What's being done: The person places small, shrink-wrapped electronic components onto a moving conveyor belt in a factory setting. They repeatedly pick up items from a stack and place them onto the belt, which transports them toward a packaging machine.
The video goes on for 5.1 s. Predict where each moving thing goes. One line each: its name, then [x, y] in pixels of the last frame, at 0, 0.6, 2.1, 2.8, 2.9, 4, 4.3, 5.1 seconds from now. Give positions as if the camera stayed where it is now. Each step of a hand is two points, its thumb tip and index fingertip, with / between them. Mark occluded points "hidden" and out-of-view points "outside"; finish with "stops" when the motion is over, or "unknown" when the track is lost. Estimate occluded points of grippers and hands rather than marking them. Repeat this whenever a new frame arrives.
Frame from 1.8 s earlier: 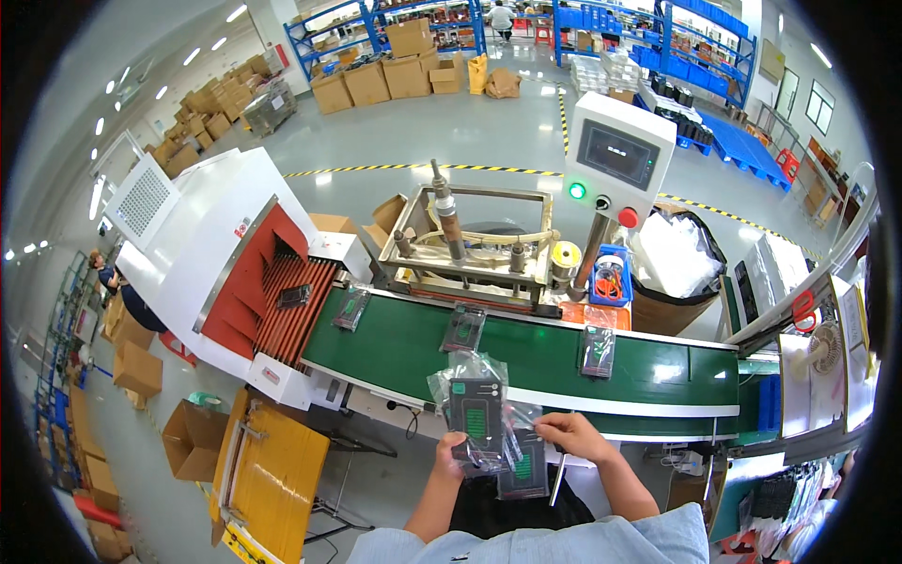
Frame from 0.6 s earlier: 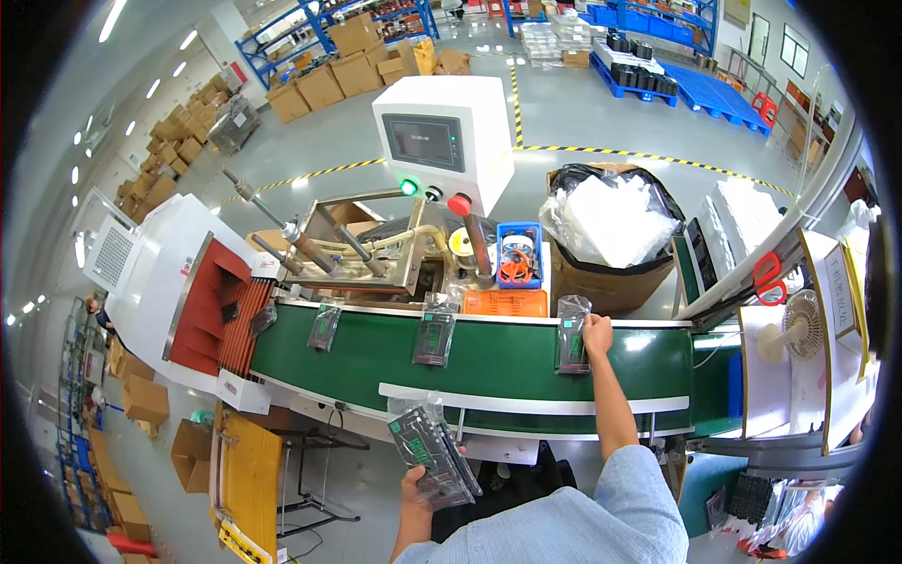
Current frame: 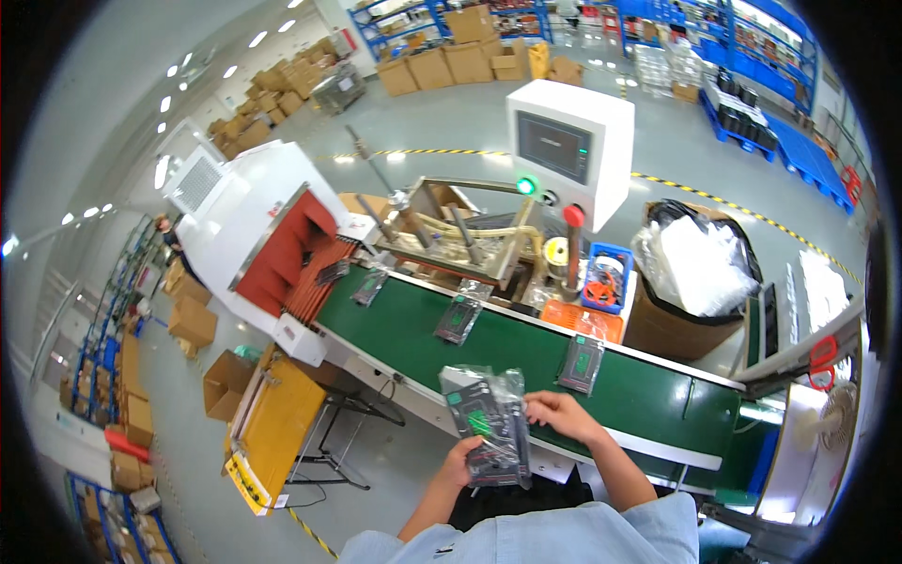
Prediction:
dark package in clear wrap: hidden [532, 470] [597, 361] stops
dark package in clear wrap: hidden hidden hidden [573, 444] [639, 406] [688, 386] [573, 359] [573, 359]
dark package in clear wrap: [486, 427] [485, 420] [515, 430] [497, 413] [486, 409] [534, 433] [542, 456] [557, 460]
left hand: [478, 439]/[495, 432] [479, 434]/[497, 423] [506, 448]/[516, 432] [489, 431]/[506, 418] [475, 430]/[493, 414] [522, 448]/[528, 431] [526, 469]/[534, 454] [543, 464]/[550, 449]
right hand: [531, 406]/[523, 406] [538, 433]/[533, 435] [554, 431]/[545, 421] [596, 425]/[591, 426] [664, 390]/[658, 394] [697, 360]/[709, 361] [580, 446]/[569, 439] [583, 449]/[577, 443]

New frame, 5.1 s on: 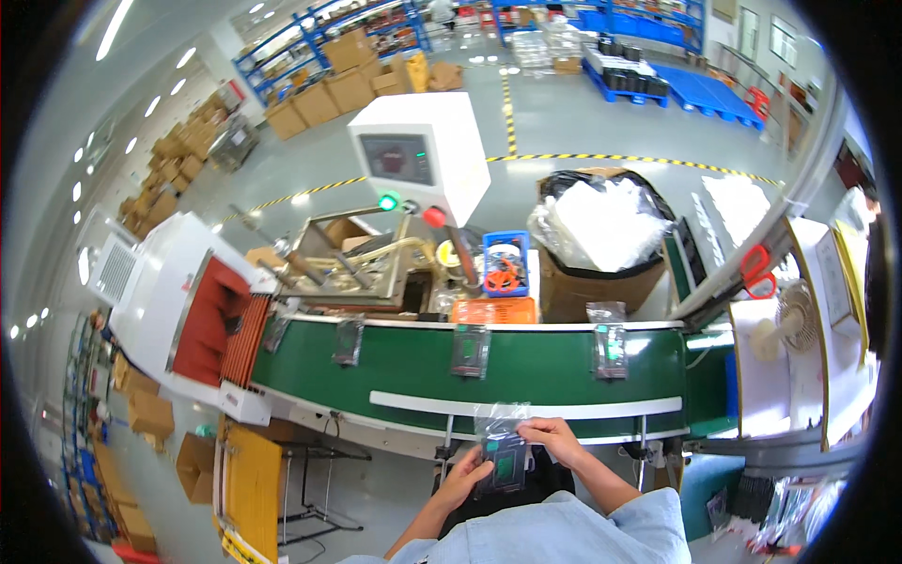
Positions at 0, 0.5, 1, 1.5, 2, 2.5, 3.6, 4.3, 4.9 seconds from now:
dark package in clear wrap: [500, 451] [633, 371] [638, 340] [620, 337] stops
stack of wrapped dark packages: hidden hidden hidden hidden hidden [756, 492] [741, 498] [727, 519] [640, 543]
left hand: [488, 459]/[492, 443] [441, 421]/[451, 418] [454, 453]/[456, 447] [436, 470]/[440, 462] [469, 490]/[476, 483] [639, 535]/[642, 527] [763, 481]/[753, 478] [745, 505]/[741, 486] [646, 549]/[644, 511]
right hand: [522, 434]/[515, 430] [655, 349]/[651, 348] [651, 319]/[651, 319] [631, 318]/[635, 318] [593, 474]/[596, 466] [679, 539]/[680, 537] [751, 520]/[749, 509] [740, 548]/[740, 532] [674, 545]/[666, 514]

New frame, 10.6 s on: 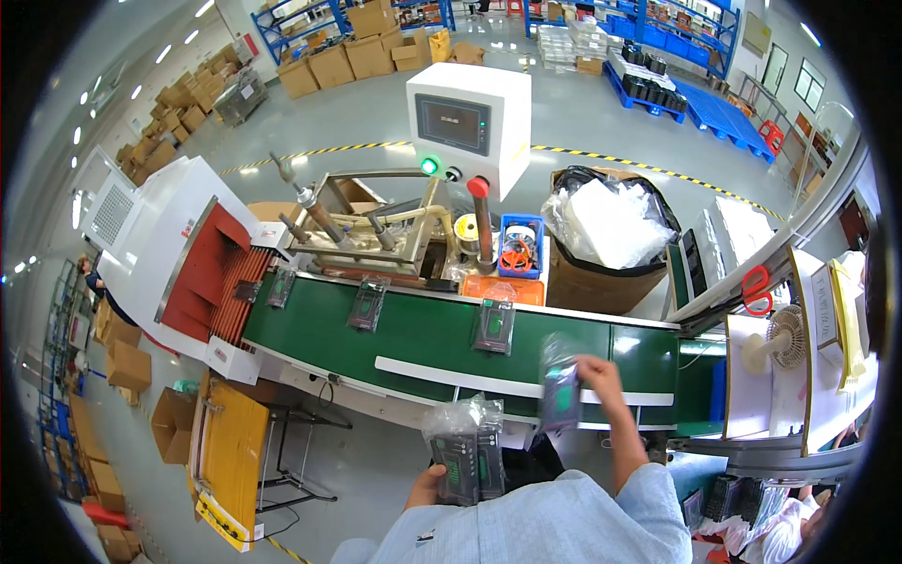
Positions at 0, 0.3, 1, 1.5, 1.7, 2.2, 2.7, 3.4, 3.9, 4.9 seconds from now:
stack of wrapped dark packages: hidden [467, 455] [469, 457] [457, 461] [458, 462] [464, 459] [459, 463] [470, 467] [430, 484] [322, 506]
dark package in clear wrap: [560, 388] [627, 351] [513, 310] stops
dark package in clear wrap: hidden hidden hidden hidden hidden [621, 349] [652, 354] [622, 347] [632, 329] [632, 329]
right hand: [579, 365]/[573, 364] [646, 324]/[644, 325] [602, 341]/[605, 344] [483, 432]/[482, 421] [496, 422]/[494, 413] [637, 323]/[632, 324] [673, 324]/[670, 327] [636, 322]/[641, 323] [449, 474]/[449, 459] [356, 454]/[352, 453]

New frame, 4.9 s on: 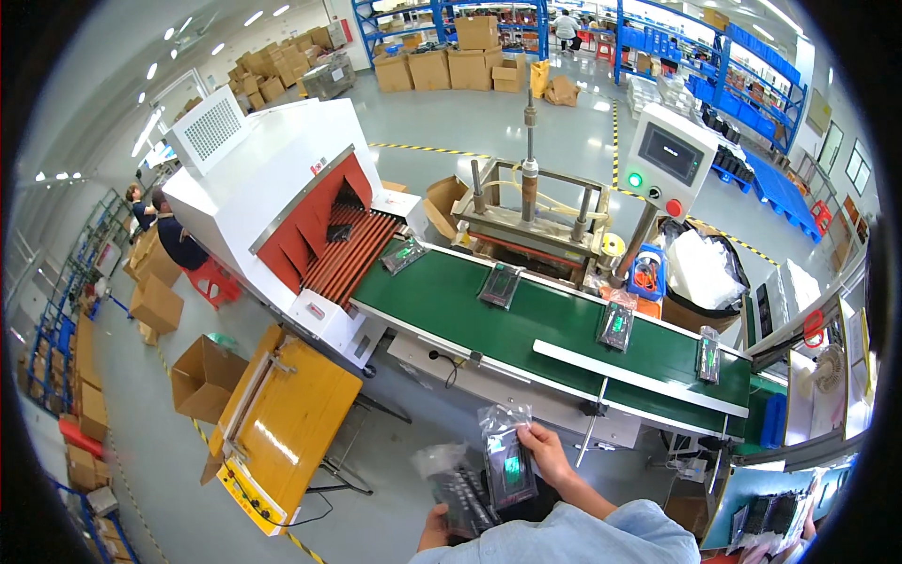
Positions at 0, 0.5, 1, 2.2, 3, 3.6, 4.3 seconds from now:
stack of wrapped dark packages: [457, 493] [402, 430] [390, 366] [363, 366] [360, 348] [368, 371] [356, 349]
dark package in clear wrap: [499, 285] [499, 285] [415, 321] hidden hidden hidden hidden
left hand: [440, 509]/[462, 483] [383, 446]/[396, 433] [375, 378]/[387, 373] [330, 390]/[362, 369] [337, 374]/[374, 358] [337, 374]/[366, 366] [332, 378]/[362, 359]
right hand: [519, 433]/[508, 433] [447, 307]/[459, 286] [421, 318]/[417, 311] [377, 277]/[380, 283] [375, 299]/[381, 304] [466, 241]/[461, 253] [381, 308]/[390, 305]

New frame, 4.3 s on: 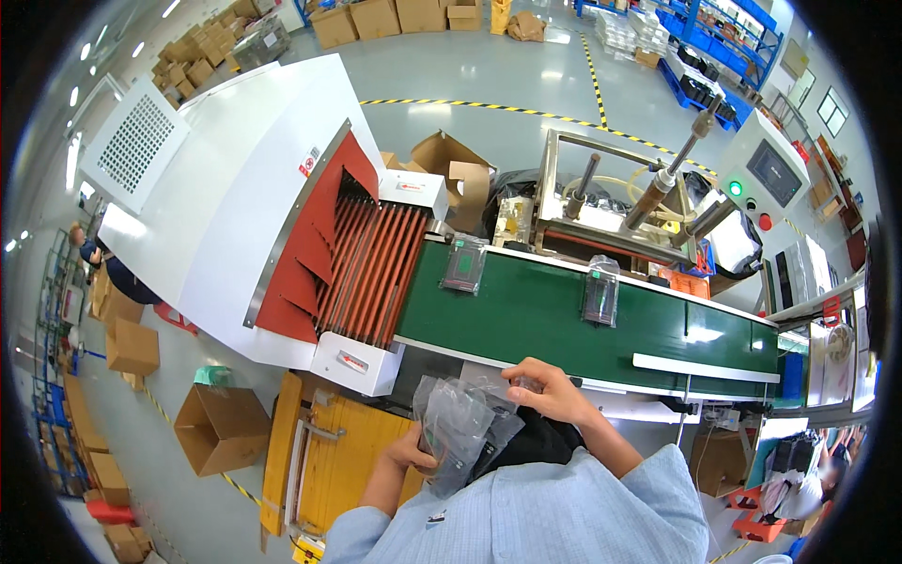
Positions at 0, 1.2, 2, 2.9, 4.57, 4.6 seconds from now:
stack of wrapped dark packages: [462, 430] [483, 443] [507, 423] [614, 399] [589, 431] [590, 431]
dark package in clear wrap: hidden hidden hidden [716, 340] [628, 303] [628, 303]
left hand: [433, 465]/[447, 418] [439, 475]/[464, 428] [477, 452]/[497, 415] [599, 413]/[603, 400] [569, 451]/[576, 435] [569, 452]/[576, 435]
right hand: [509, 392]/[505, 375] [522, 389]/[534, 385] [564, 404]/[559, 393] [724, 325]/[718, 330] [623, 428]/[608, 417] [622, 429]/[606, 418]

